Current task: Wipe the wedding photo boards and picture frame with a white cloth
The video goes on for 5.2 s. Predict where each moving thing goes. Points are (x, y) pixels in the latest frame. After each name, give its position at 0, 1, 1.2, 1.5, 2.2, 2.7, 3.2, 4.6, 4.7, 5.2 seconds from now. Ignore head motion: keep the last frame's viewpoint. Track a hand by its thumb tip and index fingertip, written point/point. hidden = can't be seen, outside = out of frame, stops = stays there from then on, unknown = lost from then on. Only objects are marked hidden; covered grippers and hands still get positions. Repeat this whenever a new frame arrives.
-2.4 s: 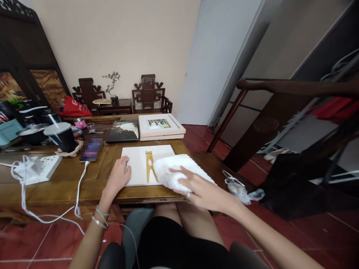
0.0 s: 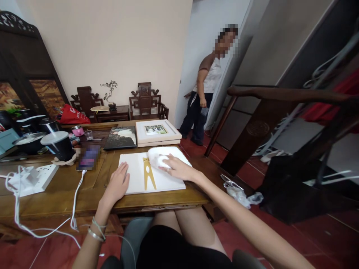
white cloth: (167, 158) (168, 160) (177, 180) (174, 170) (158, 179) (154, 162) (149, 168) (142, 176) (144, 171) (132, 154)
right hand: (160, 169)/(160, 170) (164, 168)/(167, 171) (179, 193)/(182, 197) (166, 176)/(171, 181) (153, 196)/(152, 197) (147, 176)/(141, 174) (147, 181)/(139, 178) (143, 193)/(137, 195) (144, 182)/(140, 184) (122, 157)/(124, 157)

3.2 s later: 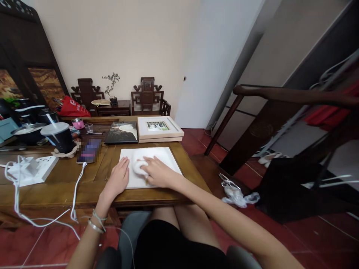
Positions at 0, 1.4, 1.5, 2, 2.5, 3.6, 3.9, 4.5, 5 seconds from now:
white cloth: (150, 164) (144, 171) (146, 166) (134, 149) (166, 151) (178, 176) (170, 161) (174, 169) (165, 150)
left hand: (128, 168)/(131, 160) (121, 159)/(124, 153) (125, 162)/(126, 155) (130, 167)/(132, 160) stops
right hand: (148, 176)/(140, 172) (144, 188)/(138, 189) (145, 177)/(141, 179) (123, 151)/(125, 151) (160, 157)/(161, 160) (175, 192)/(176, 195) (166, 171)/(167, 173) (175, 187)/(171, 189) (161, 156)/(163, 158)

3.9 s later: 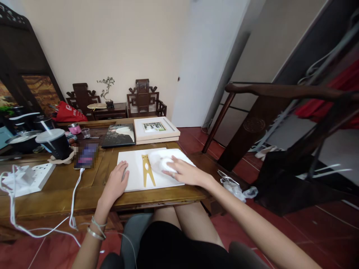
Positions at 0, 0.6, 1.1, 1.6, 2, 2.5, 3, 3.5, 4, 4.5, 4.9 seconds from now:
white cloth: (167, 161) (171, 169) (162, 151) (176, 174) (166, 155) (169, 171) (160, 152) (163, 170) (153, 162) (150, 155) (148, 173)
right hand: (164, 172)/(165, 174) (173, 187)/(170, 190) (158, 157)/(161, 159) (178, 188)/(177, 189) (161, 159)/(163, 163) (167, 183)/(172, 187) (166, 165)/(153, 163) (174, 190)/(159, 190) (150, 181)/(143, 177) (146, 172)/(140, 169) (140, 196)/(135, 189)

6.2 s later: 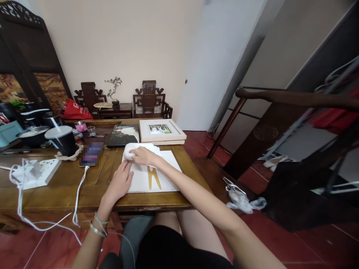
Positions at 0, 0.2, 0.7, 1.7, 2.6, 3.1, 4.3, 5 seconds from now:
white cloth: (139, 152) (143, 151) (177, 168) (183, 181) (178, 187) (160, 158) (158, 183) (146, 178)
left hand: (132, 172)/(133, 163) (133, 172)/(132, 164) (132, 172)/(132, 164) (133, 172)/(132, 163) (133, 171)/(132, 163) (133, 171)/(133, 162) (131, 171)/(133, 163) (124, 159)/(125, 153)
right hand: (134, 157)/(133, 158) (138, 153)/(137, 154) (184, 179)/(177, 181) (197, 196)/(189, 199) (189, 208)/(180, 211) (152, 174)/(147, 170) (152, 206)/(146, 200) (144, 199)/(139, 197)

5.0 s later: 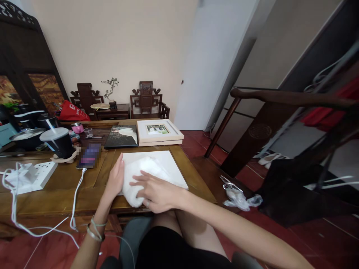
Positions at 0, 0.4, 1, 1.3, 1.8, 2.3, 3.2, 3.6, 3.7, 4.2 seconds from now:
white cloth: (145, 179) (150, 155) (155, 150) (171, 166) (164, 155) (177, 183) (151, 166) (143, 157) (142, 172) (176, 164)
left hand: (122, 161)/(123, 155) (132, 172)/(132, 164) (131, 173)/(132, 165) (132, 172)/(132, 165) (132, 172)/(132, 165) (132, 173)/(132, 165) (130, 172)/(132, 165) (125, 163)/(122, 152) (122, 162)/(119, 152) (124, 166)/(123, 166)
right hand: (142, 200)/(138, 199) (145, 163)/(142, 164) (152, 153)/(149, 157) (174, 175)/(171, 178) (166, 161)/(165, 165) (190, 195)/(188, 200) (152, 180)/(147, 181) (135, 173)/(131, 169) (142, 191)/(138, 190) (178, 176)/(174, 179)

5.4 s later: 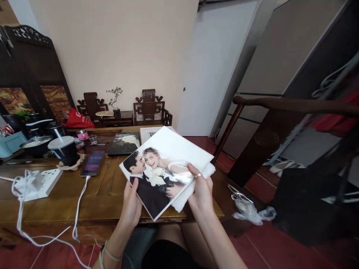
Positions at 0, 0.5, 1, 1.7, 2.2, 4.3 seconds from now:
white cloth: (191, 187) (213, 153) (183, 185) (176, 169) stops
white wedding photo board with yellow stand: (166, 170) (147, 172) (114, 139) (121, 117) (123, 118) (127, 140)
dark wedding photo board: (125, 143) (125, 143) (125, 143) (125, 143) (125, 135) (126, 185)
left hand: (140, 177)/(139, 172) (122, 178)/(124, 171) (111, 143)/(105, 138) (127, 149)/(124, 150) (121, 144)/(121, 144) unknown
right hand: (189, 163)/(193, 158) (206, 155)/(211, 152) (158, 176)/(157, 171) (139, 126)/(126, 119) (143, 126)/(130, 119) (145, 149)/(139, 139)

